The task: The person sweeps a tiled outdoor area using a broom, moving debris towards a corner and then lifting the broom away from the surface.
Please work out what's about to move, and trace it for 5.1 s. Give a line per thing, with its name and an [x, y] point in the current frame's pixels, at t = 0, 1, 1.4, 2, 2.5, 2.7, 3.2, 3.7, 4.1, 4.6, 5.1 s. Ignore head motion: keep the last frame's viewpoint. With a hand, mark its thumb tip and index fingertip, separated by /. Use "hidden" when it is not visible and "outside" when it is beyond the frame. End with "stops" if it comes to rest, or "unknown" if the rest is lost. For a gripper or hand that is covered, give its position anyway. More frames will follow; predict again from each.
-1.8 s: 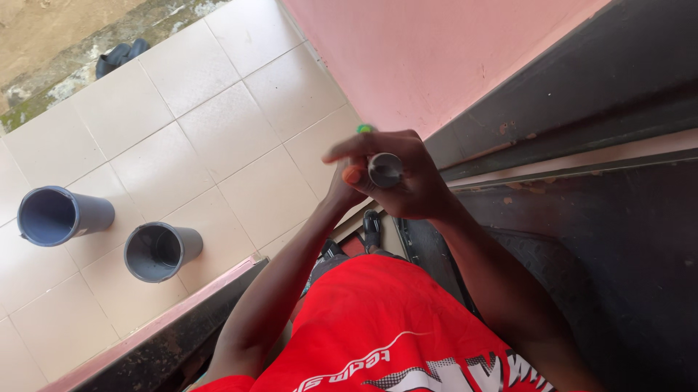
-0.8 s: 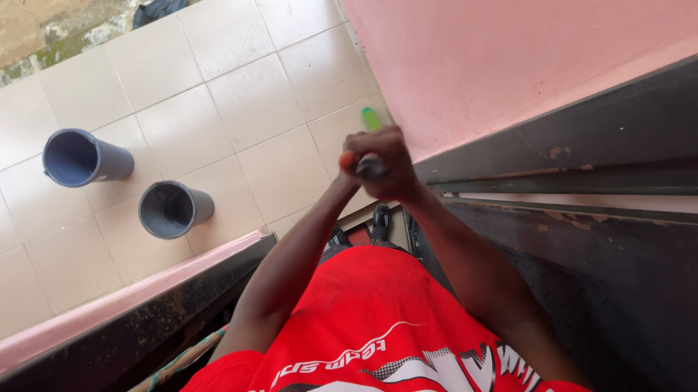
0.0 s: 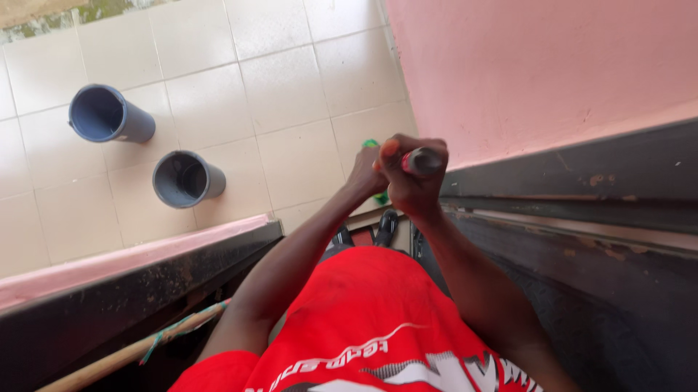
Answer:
green broom with red polka-dot handle: [399, 163] [348, 179] [359, 141] [411, 40] [397, 6] [371, 6] outside outside outside outside outside
left hand: [398, 169]/[388, 166] [359, 180]/[353, 181] [383, 135]/[371, 148] [418, 70]/[403, 81] [416, 46]/[402, 62] [393, 51]/[377, 61] [407, 38]/[394, 49] [374, 44]/[361, 47] [400, 36]/[387, 44] [356, 56]/[347, 52] [424, 26]/[410, 31]
right hand: [382, 145]/[385, 167] [366, 162]/[356, 183] [342, 120]/[350, 146] outside outside outside outside outside outside outside outside

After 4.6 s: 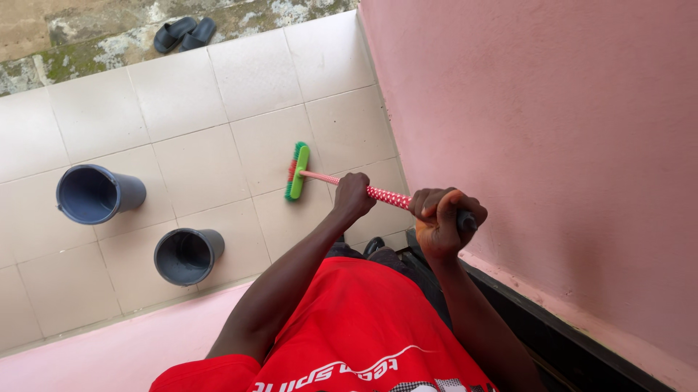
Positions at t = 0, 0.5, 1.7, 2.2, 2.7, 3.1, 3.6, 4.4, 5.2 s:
green broom with red polka-dot handle: [374, 193] [430, 182] [460, 139] [434, 105] [415, 63] [407, 48] [370, 51] [373, 46] outside
left hand: [372, 196]/[364, 194] [436, 186]/[423, 187] [446, 143]/[432, 150] [432, 117]/[418, 125] [423, 86]/[409, 97] [420, 79]/[405, 91] [381, 85]/[371, 89] [383, 81]/[373, 82] [421, 31]/[411, 33]
right hand: [455, 197]/[443, 198] [464, 181]/[456, 199] [565, 123]/[537, 152] [501, 60]/[491, 84] outside/[448, 34] outside/[442, 18] outside outside outside

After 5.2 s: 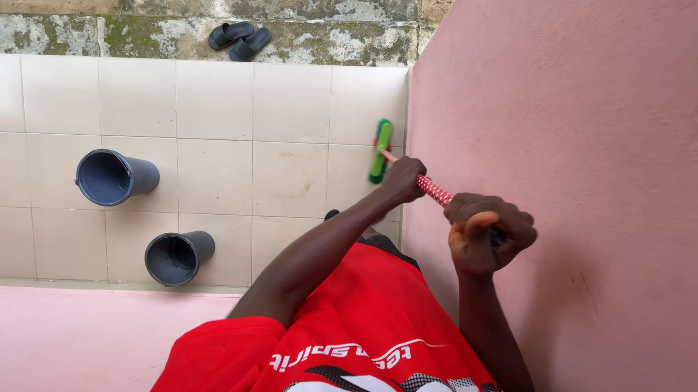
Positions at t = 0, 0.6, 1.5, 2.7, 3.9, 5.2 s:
green broom with red polka-dot handle: [423, 183] [422, 156] [371, 98] [363, 61] outside outside
left hand: [427, 184]/[417, 182] [434, 164]/[421, 167] [397, 125]/[384, 126] [379, 98]/[369, 95] [415, 21]/[404, 23] outside
right hand: [485, 214]/[470, 223] [447, 160]/[442, 188] [386, 49]/[387, 85] outside/[435, 21] outside outside

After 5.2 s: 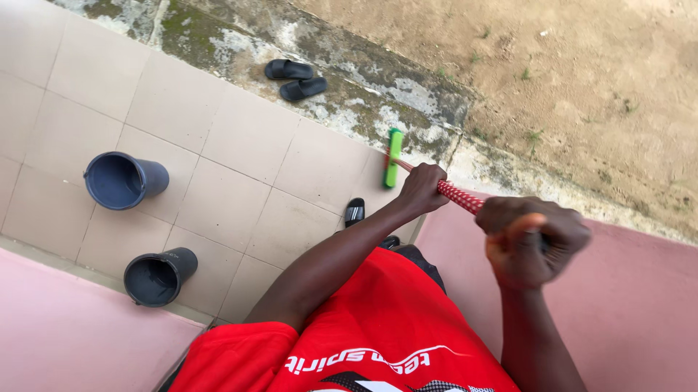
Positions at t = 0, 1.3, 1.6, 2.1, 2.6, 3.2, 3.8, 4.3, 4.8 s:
green broom with red polka-dot handle: [444, 188] [400, 123] [399, 167] [363, 216] [385, 252] [367, 274] [341, 303] [351, 326] [313, 356]
left hand: [444, 193]/[435, 190] [400, 128]/[393, 132] [402, 165]/[399, 168] [368, 175]/[367, 185] [396, 208]/[393, 217] [368, 212]/[372, 225] [340, 241]/[346, 251] [353, 263]/[357, 277] [319, 286]/[325, 297]
right hand: [539, 222]/[507, 247] [502, 73]/[483, 108] [458, 192]/[483, 176] [409, 255]/[435, 252] [410, 329]/[442, 299] [416, 387]/[449, 356] outside/[404, 385] outside/[388, 389] outside

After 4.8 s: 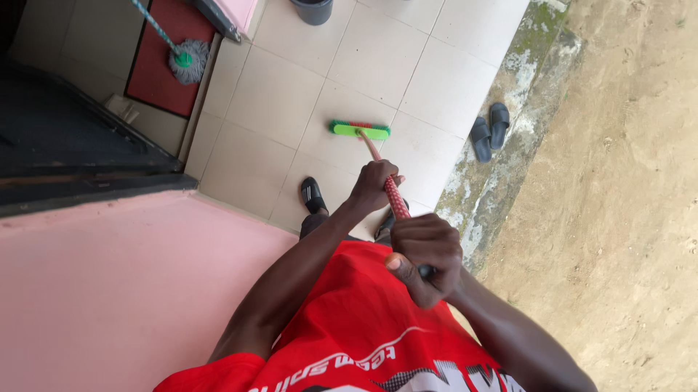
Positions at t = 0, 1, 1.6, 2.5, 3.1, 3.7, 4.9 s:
green broom with red polka-dot handle: [390, 186] [332, 171] [299, 156] [296, 132] [277, 147] [200, 115] [121, 101]
left hand: [403, 179]/[389, 184] [365, 174]/[351, 177] [336, 158]/[322, 162] [331, 135]/[316, 142] [319, 153]/[303, 160] [269, 128]/[257, 133] [205, 130]/[199, 130]
right hand: [389, 254]/[419, 269] [280, 229]/[310, 255] [227, 203]/[264, 224] [238, 161]/[277, 179] [214, 151]/[250, 178] [60, 135]/[105, 167] outside

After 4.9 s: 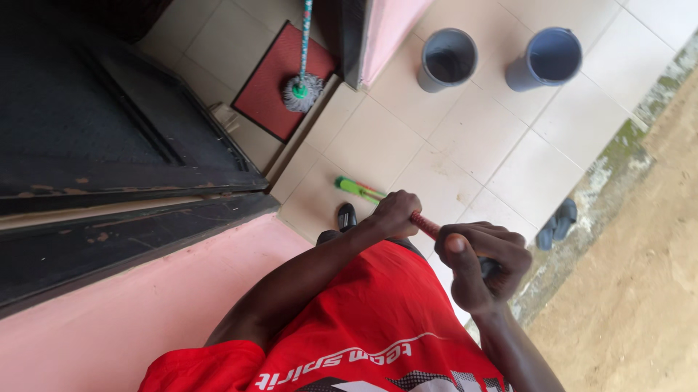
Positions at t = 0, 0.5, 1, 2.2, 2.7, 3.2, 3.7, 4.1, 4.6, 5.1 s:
green broom with red polka-dot handle: [417, 219] [414, 182] [387, 172] [310, 126] [326, 76] [350, 62] [406, 53] [414, 50] [446, 53] [442, 55]
left hand: [411, 222]/[407, 222] [418, 186]/[404, 188] [390, 189]/[385, 187] [336, 160]/[329, 155] [361, 113]/[358, 104] [358, 106]/[367, 101] [407, 104]/[408, 104] [402, 93]/[404, 95] [423, 98]/[425, 101] [424, 96]/[425, 99]
right hand: [455, 234]/[445, 256] [441, 202]/[440, 224] [397, 154]/[409, 190] [260, 82]/[263, 106] [298, 31]/[293, 72] outside/[393, 16] outside/[457, 8] outside/[497, 14] outside/[542, 10] outside/[520, 15]

